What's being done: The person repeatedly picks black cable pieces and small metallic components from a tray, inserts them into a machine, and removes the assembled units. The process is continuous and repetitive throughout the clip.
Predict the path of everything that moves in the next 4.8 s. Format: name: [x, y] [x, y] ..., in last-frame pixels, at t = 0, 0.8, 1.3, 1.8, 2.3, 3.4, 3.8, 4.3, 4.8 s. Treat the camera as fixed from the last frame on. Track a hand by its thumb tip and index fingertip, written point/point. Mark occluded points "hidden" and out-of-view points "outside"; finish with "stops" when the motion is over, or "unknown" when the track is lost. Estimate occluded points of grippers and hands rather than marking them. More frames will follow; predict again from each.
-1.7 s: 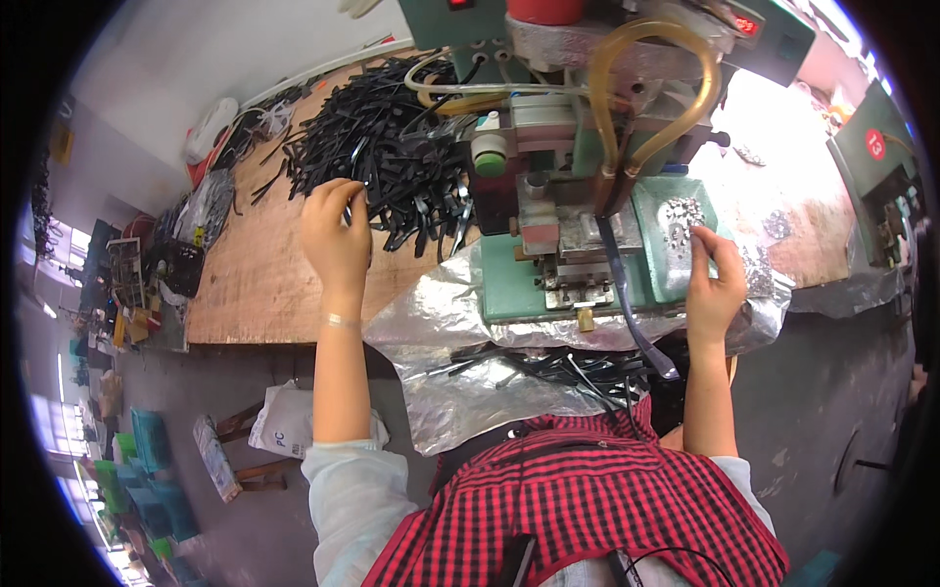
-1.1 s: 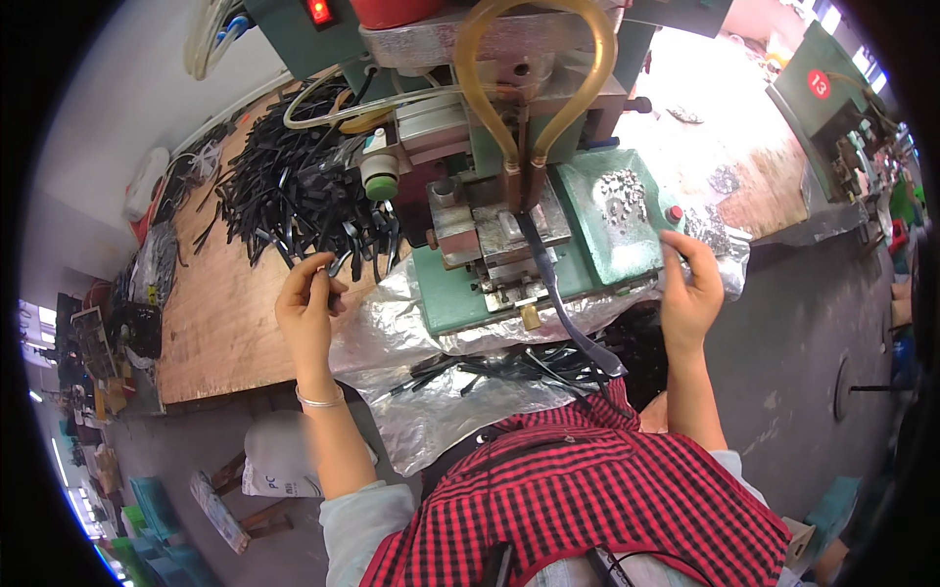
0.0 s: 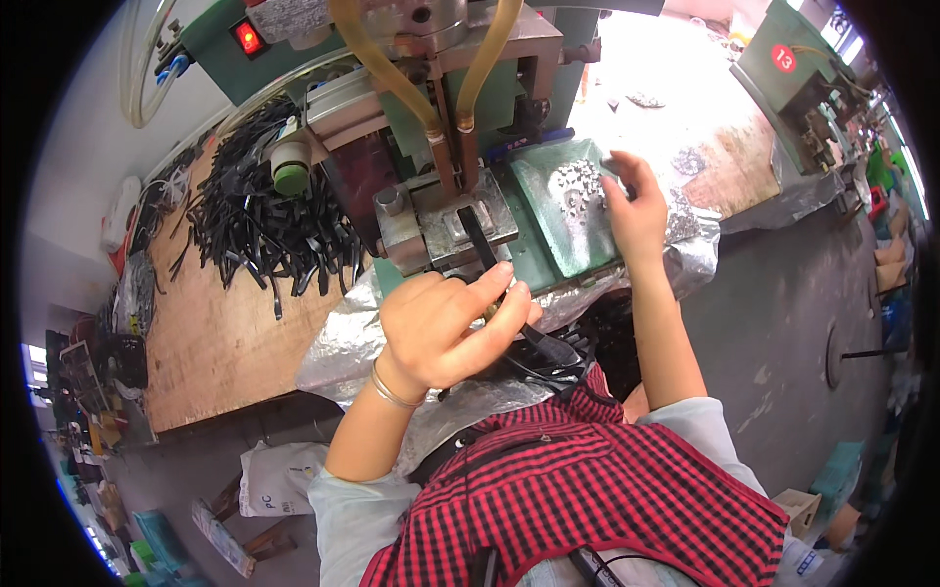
black plastic strip: hidden hidden hidden [279, 235] [226, 212] [434, 312] [237, 256] [250, 274] [237, 264]
small metal component: hidden hidden hidden hidden hidden hidden hidden [575, 213] [449, 205]
left hand: [518, 304]/[517, 295] [364, 231]/[300, 203] [271, 225]/[263, 235] [280, 235]/[290, 234] [257, 187]/[257, 168] [446, 285]/[437, 276] [244, 225]/[254, 203] [253, 252]/[256, 230] [256, 224]/[258, 207]
right hand: [595, 185]/[600, 160] [561, 195]/[562, 181] [572, 199]/[569, 189] [514, 201]/[506, 188] [463, 207]/[475, 158] [465, 216]/[469, 145] [566, 183]/[565, 164] [576, 218]/[579, 208] [465, 217]/[477, 198]

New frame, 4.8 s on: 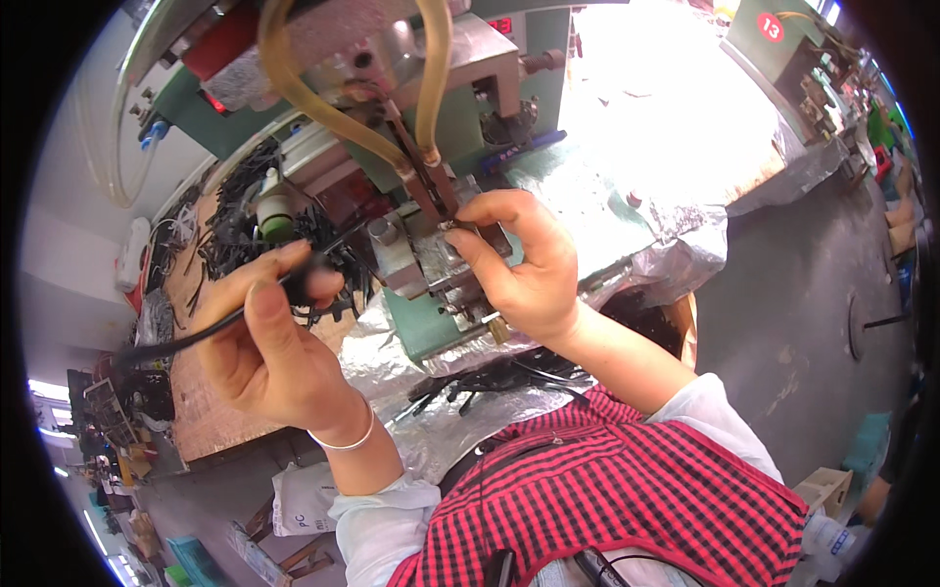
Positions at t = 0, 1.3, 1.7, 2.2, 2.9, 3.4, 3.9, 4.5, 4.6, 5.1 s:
black plastic strip: [239, 314] [500, 319] [497, 317] [497, 317] [497, 317] hidden hidden hidden hidden hidden
black plastic strip: hidden hidden hidden hidden [319, 299] [247, 316] [503, 315] stops
left hand: [255, 271]/[256, 253] [504, 295]/[503, 288] [395, 389]/[388, 374] [314, 313]/[310, 300] [307, 291]/[320, 292] [305, 269]/[299, 259] [510, 296]/[514, 289] [418, 336]/[414, 319] [357, 334]/[350, 319] [290, 307]/[277, 298]
right hand: [464, 236]/[473, 217] [565, 184]/[571, 177] [593, 199]/[596, 195] [588, 215]/[587, 203] [513, 217]/[506, 203] [463, 244]/[468, 183] [625, 181]/[633, 158] [602, 232]/[615, 230] [601, 226]/[613, 224] [588, 186]/[585, 176]

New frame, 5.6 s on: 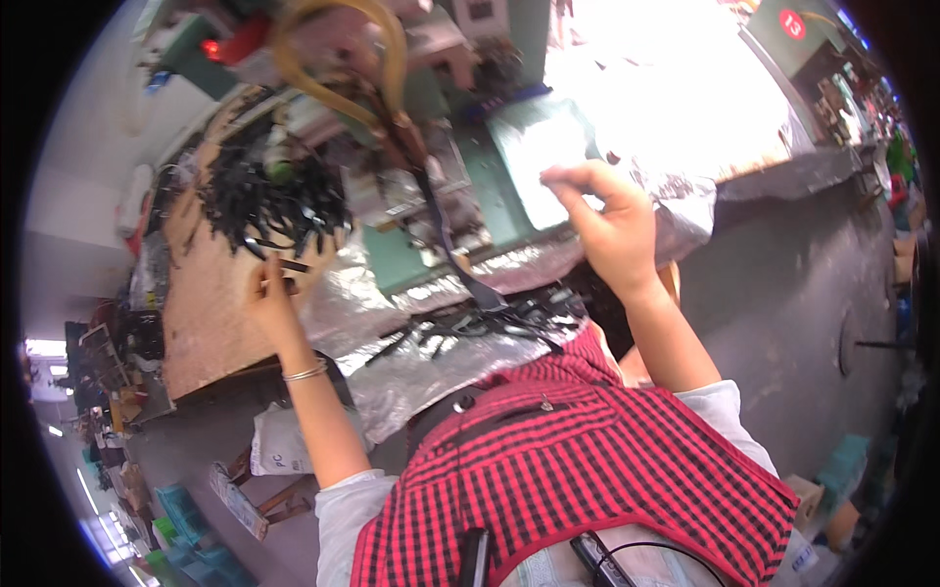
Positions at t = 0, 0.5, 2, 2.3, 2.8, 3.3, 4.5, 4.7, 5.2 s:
black plastic strip: [279, 264] [247, 180] [443, 244] [443, 244] [443, 244] [443, 244] hidden hidden hidden
black plastic strip: hidden hidden hidden hidden [273, 270] [308, 238] [437, 243] stops
left hand: [275, 255]/[280, 259] [274, 171]/[272, 171] [329, 267]/[322, 254] [345, 226]/[343, 227] [271, 260]/[266, 246] [304, 231]/[316, 230] [392, 280]/[375, 260] [308, 186]/[299, 177] [311, 215]/[309, 204]
right hand: [556, 185]/[550, 172] [421, 173]/[437, 131] [587, 182]/[590, 177] [560, 176]/[559, 164] [620, 204]/[620, 194] [443, 169]/[454, 135] [575, 178]/[583, 173] [580, 171]/[581, 155] [619, 198]/[616, 186]

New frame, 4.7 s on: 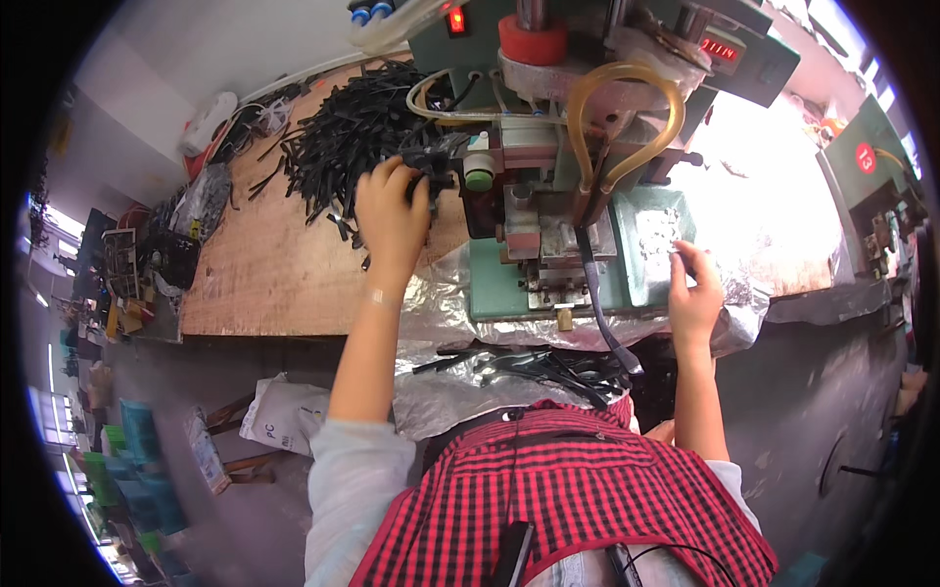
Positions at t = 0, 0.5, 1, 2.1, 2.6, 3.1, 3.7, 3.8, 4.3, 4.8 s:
black plastic strip: hidden hidden [424, 220] [585, 305] [584, 300] [584, 300] [584, 300] [584, 300] hidden hidden
black plastic strip: hidden hidden hidden hidden hidden hidden [400, 196] [394, 186] [386, 268] [579, 305]
left hand: [423, 185]/[416, 173] [407, 212]/[408, 201] [415, 219]/[423, 208] [589, 300]/[598, 294] [379, 221]/[380, 207] [409, 230]/[405, 217] [407, 211]/[404, 200] [400, 202]/[392, 188] [450, 255]/[450, 242] [589, 288]/[599, 279]
right hand: [675, 259]/[679, 246] [697, 291]/[699, 280] [613, 225]/[613, 210] [649, 259]/[657, 254] [669, 257]/[672, 252] [685, 271]/[689, 260] [593, 220]/[604, 201] [587, 223]/[606, 195] [647, 258]/[645, 231] [682, 251]/[684, 237]

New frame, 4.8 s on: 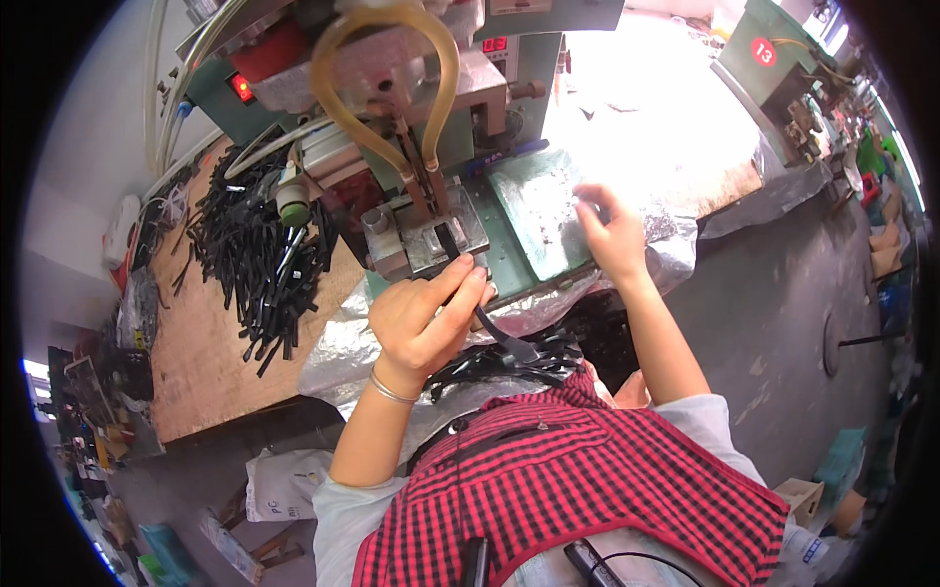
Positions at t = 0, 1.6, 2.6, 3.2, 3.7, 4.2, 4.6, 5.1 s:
black plastic strip: hidden [306, 263] [479, 309] [474, 303] [474, 303] [474, 303] [474, 303] hidden
black plastic strip: hidden hidden hidden hidden hidden [289, 259] [328, 288] [479, 306]
left hand: [479, 284]/[480, 274] [311, 259]/[316, 261] [480, 290]/[483, 288] [343, 334]/[331, 320] [337, 245]/[330, 249] [298, 258]/[283, 251] [323, 293]/[318, 283] [484, 298]/[485, 292]
right hand: [581, 208]/[578, 193] [476, 209]/[472, 192] [576, 201]/[578, 177] [570, 221]/[576, 216] [585, 225]/[582, 216] [507, 217]/[495, 200] [447, 221]/[466, 165] [578, 178]/[585, 142]

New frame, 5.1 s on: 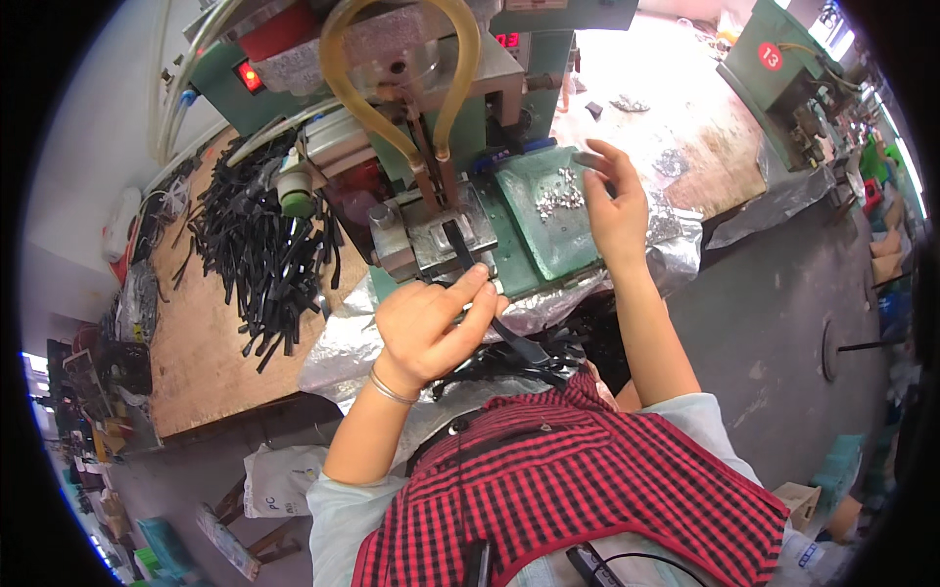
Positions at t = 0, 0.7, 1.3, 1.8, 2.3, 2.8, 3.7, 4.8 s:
black plastic strip: hidden hidden hidden hidden [289, 286] [251, 319] [484, 301] [500, 293]
left hand: [489, 297]/[492, 292] [351, 349]/[348, 335] [296, 272]/[290, 282] [319, 294]/[314, 295] [284, 270]/[274, 265] [259, 292]/[255, 280] [515, 323]/[500, 307] [310, 205]/[294, 206]
right hand: [583, 178]/[592, 143] [572, 219]/[574, 216] [608, 231]/[611, 223] [518, 218]/[512, 204] [450, 226]/[460, 169] [544, 222]/[530, 203] [586, 192]/[581, 180] [556, 217]/[553, 204]

